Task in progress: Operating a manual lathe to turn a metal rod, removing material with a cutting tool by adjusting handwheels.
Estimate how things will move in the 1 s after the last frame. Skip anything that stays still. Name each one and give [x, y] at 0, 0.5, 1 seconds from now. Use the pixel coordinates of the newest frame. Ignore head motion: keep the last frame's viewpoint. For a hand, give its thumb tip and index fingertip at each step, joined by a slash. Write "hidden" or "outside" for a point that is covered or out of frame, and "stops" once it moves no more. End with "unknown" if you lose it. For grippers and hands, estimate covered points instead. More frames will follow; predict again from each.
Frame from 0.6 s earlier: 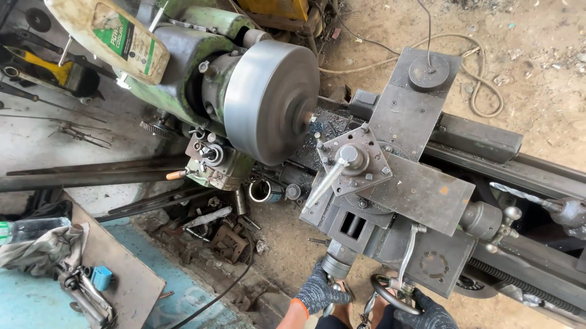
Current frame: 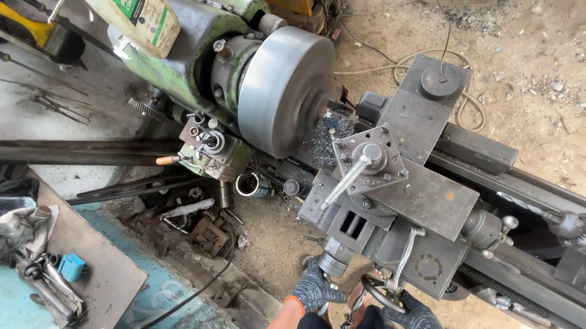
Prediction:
left hand: [347, 297]/[325, 261] [345, 299]/[319, 260] [318, 256]/[345, 268]
right hand: [361, 262]/[360, 270] [381, 311]/[396, 295] [374, 309]/[389, 300]

